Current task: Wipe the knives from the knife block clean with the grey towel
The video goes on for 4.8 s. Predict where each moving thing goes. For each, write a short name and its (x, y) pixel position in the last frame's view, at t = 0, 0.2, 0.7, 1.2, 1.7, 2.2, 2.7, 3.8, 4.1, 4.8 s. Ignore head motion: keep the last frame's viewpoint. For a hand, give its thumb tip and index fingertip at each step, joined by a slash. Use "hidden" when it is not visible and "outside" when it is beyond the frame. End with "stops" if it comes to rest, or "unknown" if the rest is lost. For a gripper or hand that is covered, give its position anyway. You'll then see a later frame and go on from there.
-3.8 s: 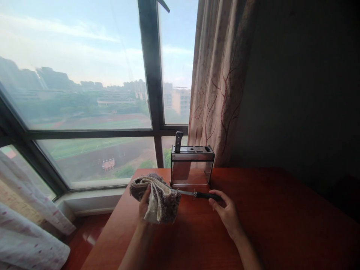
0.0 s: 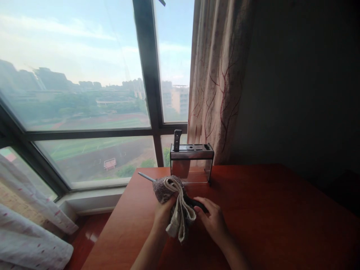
grey folded towel: (175, 203) (175, 203) (176, 203) (171, 201) (165, 199) (155, 196) (165, 198) (175, 203) (174, 202) (158, 196)
honing steel with black handle: (175, 192) (174, 191) (174, 191) (175, 192) (175, 193) (179, 191) (175, 191) (174, 192) (175, 192) (183, 190)
right hand: (196, 208)/(193, 199) (196, 209)/(195, 197) (199, 204)/(195, 207) (197, 207)/(195, 201) (207, 198)/(202, 210) (213, 196)/(208, 193) (204, 203)/(203, 200) (198, 206)/(196, 201) (198, 207)/(196, 200) (214, 197)/(212, 190)

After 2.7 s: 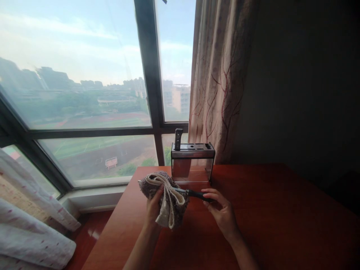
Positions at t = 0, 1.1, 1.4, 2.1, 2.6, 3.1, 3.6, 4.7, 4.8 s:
grey folded towel: (166, 197) (176, 202) (175, 201) (159, 194) (176, 201) (155, 193) (164, 193) (154, 193) (154, 194)
honing steel with black handle: (175, 190) (175, 191) (176, 191) (184, 189) (177, 191) stops
left hand: (165, 186)/(164, 184) (177, 191)/(175, 187) (175, 190)/(173, 186) (158, 185)/(157, 183) (175, 191)/(174, 187) (155, 184)/(155, 181) (161, 185)/(159, 182) (151, 185)/(149, 185) (151, 185)/(149, 185)
right hand: (205, 202)/(203, 199) (199, 205)/(197, 199) (199, 206)/(196, 199) (214, 196)/(213, 189) (200, 206)/(197, 199) (208, 200)/(204, 194) (204, 205)/(202, 201) (209, 200)/(207, 191) (209, 200)/(208, 191)

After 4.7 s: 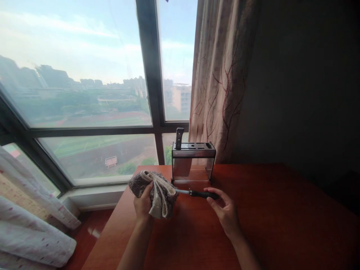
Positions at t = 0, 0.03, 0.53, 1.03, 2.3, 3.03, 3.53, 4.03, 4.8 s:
grey folded towel: (155, 192) (155, 192) (165, 203) (157, 198) (151, 189) (164, 192) (164, 193) (164, 194) (178, 198)
honing steel with black handle: (180, 191) (180, 191) (198, 192) (188, 190) (181, 192) (173, 198) (165, 202) (172, 197) (174, 193)
left hand: (152, 183)/(150, 183) (152, 183)/(150, 183) (166, 192)/(164, 190) (154, 183)/(154, 185) (146, 181)/(150, 178) (158, 183)/(160, 180) unknown
right hand: (209, 198)/(208, 190) (210, 198)/(208, 190) (232, 187)/(230, 184) (223, 189)/(220, 189) (211, 192)/(214, 204) (195, 205)/(201, 220) (189, 216)/(188, 214) (197, 206)/(192, 217) (190, 213)/(186, 201)

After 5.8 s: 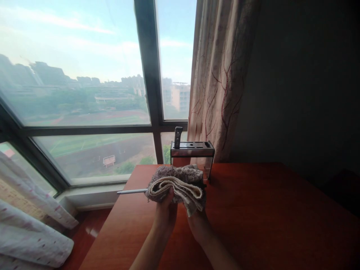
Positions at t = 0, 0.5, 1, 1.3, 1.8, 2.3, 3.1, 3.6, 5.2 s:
grey folded towel: (177, 187) (202, 183) (226, 178) (218, 181) (218, 185) (222, 184) (222, 185) (219, 181) (219, 187)
honing steel with black handle: (158, 190) (184, 194) (205, 193) (206, 195) (205, 195) (207, 196) (204, 195) (204, 194) (211, 195)
left hand: (174, 189)/(172, 181) (194, 203)/(190, 185) (192, 201)/(195, 199) (200, 207)/(197, 214) (199, 206)/(196, 218) (199, 209)/(197, 216) (197, 204)/(197, 214) (195, 200)/(200, 214) (197, 205)/(199, 218)
right hand: (186, 192)/(178, 184) (217, 186)/(212, 180) (240, 177)/(231, 171) (231, 180)/(222, 176) (229, 179)/(222, 177) (228, 183)/(223, 179) (221, 180)/(220, 178) (215, 186)/(219, 178) (228, 186)/(221, 183)

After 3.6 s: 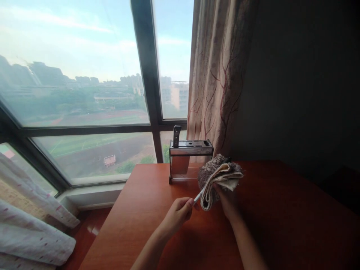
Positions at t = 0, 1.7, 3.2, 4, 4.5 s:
grey folded towel: (218, 179) (218, 185) hidden (228, 179) (224, 182)
right hand: (214, 184)/(217, 176) (226, 184)/(220, 181) unknown

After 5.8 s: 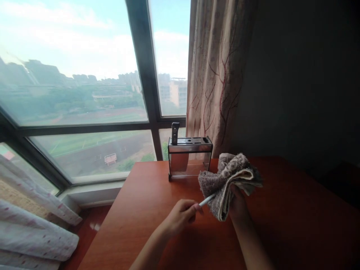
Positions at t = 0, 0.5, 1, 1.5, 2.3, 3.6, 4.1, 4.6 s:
grey folded towel: (228, 182) (223, 176) (223, 177) (222, 180) (222, 181) (227, 178) (232, 181) (227, 177)
honing steel with black handle: (208, 200) (204, 188) (203, 190) (205, 195) (202, 192) (202, 194) (206, 203) (200, 191)
left hand: (199, 203)/(203, 215) (192, 197)/(193, 196) (194, 197)/(196, 204) (200, 200)/(201, 210) (195, 198)/(197, 206) (193, 201)/(194, 202) (198, 203)/(201, 218) (191, 197)/(191, 197)
right hand: (230, 183)/(227, 177) (222, 176)/(224, 169) (221, 179)/(224, 172) (222, 183)/(221, 179) (220, 182)/(221, 176) (230, 175)/(227, 170) (240, 182)/(228, 176) (227, 175)/(229, 168)

